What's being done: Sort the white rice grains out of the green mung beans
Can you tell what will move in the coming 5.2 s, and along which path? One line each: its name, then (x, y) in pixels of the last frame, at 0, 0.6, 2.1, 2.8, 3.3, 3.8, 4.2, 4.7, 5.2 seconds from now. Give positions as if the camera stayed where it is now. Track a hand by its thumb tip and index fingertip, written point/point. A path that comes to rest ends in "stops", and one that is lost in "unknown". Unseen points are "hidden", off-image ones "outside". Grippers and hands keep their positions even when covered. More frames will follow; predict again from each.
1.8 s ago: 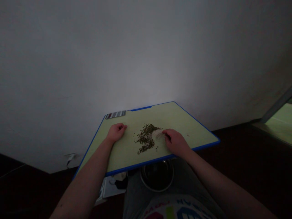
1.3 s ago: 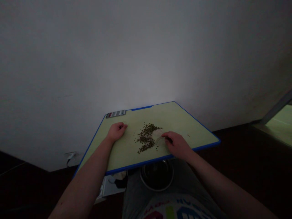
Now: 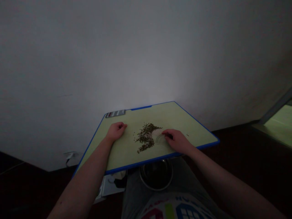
clear plastic protractor: (160, 138) (158, 140) (158, 146) (158, 147) (161, 142) (158, 144) (160, 141) (161, 139) (161, 137)
right hand: (167, 137)/(161, 134) (164, 138)/(158, 136) (165, 143)/(159, 140) (164, 145)/(158, 142) (168, 141)/(163, 137) (165, 142)/(159, 139) (167, 141)/(162, 137) (168, 139)/(163, 136) (167, 137)/(163, 133)

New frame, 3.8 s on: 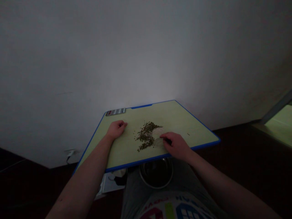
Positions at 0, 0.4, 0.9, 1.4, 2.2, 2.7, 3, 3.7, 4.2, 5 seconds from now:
clear plastic protractor: (159, 142) (160, 140) (161, 138) (161, 136) (160, 138) (159, 141) (158, 144) (158, 143) (156, 150) (164, 136)
right hand: (165, 141)/(160, 138) (167, 140)/(162, 136) (168, 138)/(163, 134) (168, 136)/(163, 132) (167, 137)/(161, 135) (165, 138)/(160, 136) (165, 141)/(159, 139) (165, 141)/(159, 138) (163, 147)/(156, 145) (170, 137)/(165, 133)

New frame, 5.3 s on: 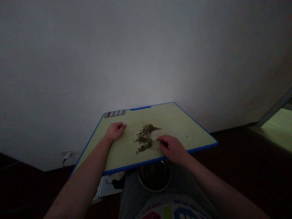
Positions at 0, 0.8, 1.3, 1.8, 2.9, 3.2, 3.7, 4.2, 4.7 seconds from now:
clear plastic protractor: (156, 145) (162, 139) (161, 136) (158, 138) (159, 142) (161, 143) (163, 136) (161, 136) (158, 139)
right hand: (162, 143)/(157, 140) (168, 139)/(163, 135) (167, 137)/(163, 133) (165, 138)/(160, 134) (166, 140)/(161, 138) (168, 143)/(162, 139) (169, 138)/(164, 134) (166, 136)/(162, 133) (165, 138)/(160, 134)

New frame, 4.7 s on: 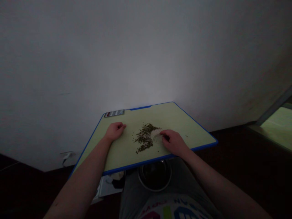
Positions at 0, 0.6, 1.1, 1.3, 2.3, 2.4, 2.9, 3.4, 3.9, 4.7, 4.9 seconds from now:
clear plastic protractor: (158, 138) (158, 135) (158, 135) (157, 135) (158, 139) (159, 140) (160, 146) (160, 148) (154, 151) (158, 141) (154, 146)
right hand: (164, 138)/(159, 134) (163, 136)/(159, 132) (163, 135)/(159, 131) (163, 135)/(158, 131) (164, 139)/(159, 136) (165, 139)/(160, 136) (168, 144)/(161, 141) (167, 146)/(160, 144) (159, 148)/(153, 146) (164, 139)/(158, 137) (160, 143)/(154, 140)

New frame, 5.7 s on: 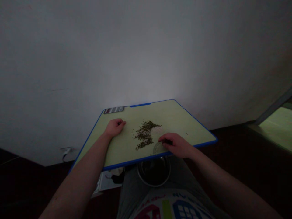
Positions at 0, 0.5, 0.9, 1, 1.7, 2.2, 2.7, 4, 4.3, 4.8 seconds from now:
clear plastic protractor: (158, 147) (154, 147) (156, 148) (157, 147) (156, 140) (156, 142) (160, 144) (160, 148) (160, 148) (157, 144)
right hand: (165, 144)/(159, 142) (161, 143)/(154, 141) (163, 145)/(157, 143) (164, 143)/(158, 141) (161, 137)/(156, 134) (163, 140)/(156, 137) (166, 141)/(160, 139) (167, 145)/(160, 143) (167, 145)/(161, 143) (163, 141)/(158, 139)

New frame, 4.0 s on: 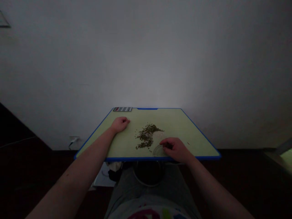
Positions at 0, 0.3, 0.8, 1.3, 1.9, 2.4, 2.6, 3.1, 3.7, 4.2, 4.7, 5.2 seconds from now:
clear plastic protractor: (159, 150) (159, 151) (157, 146) (155, 150) (156, 151) (155, 147) (155, 144) (155, 145) (155, 151) (154, 146) (154, 150) (153, 151)
right hand: (166, 149)/(160, 146) (166, 149)/(160, 146) (163, 145)/(159, 142) (161, 147)/(156, 145) (162, 148)/(157, 146) (161, 146)/(157, 143) (160, 143)/(156, 140) (160, 144)/(156, 141) (162, 148)/(156, 146) (159, 146)/(155, 142) (159, 148)/(155, 145) (159, 148)/(155, 145)

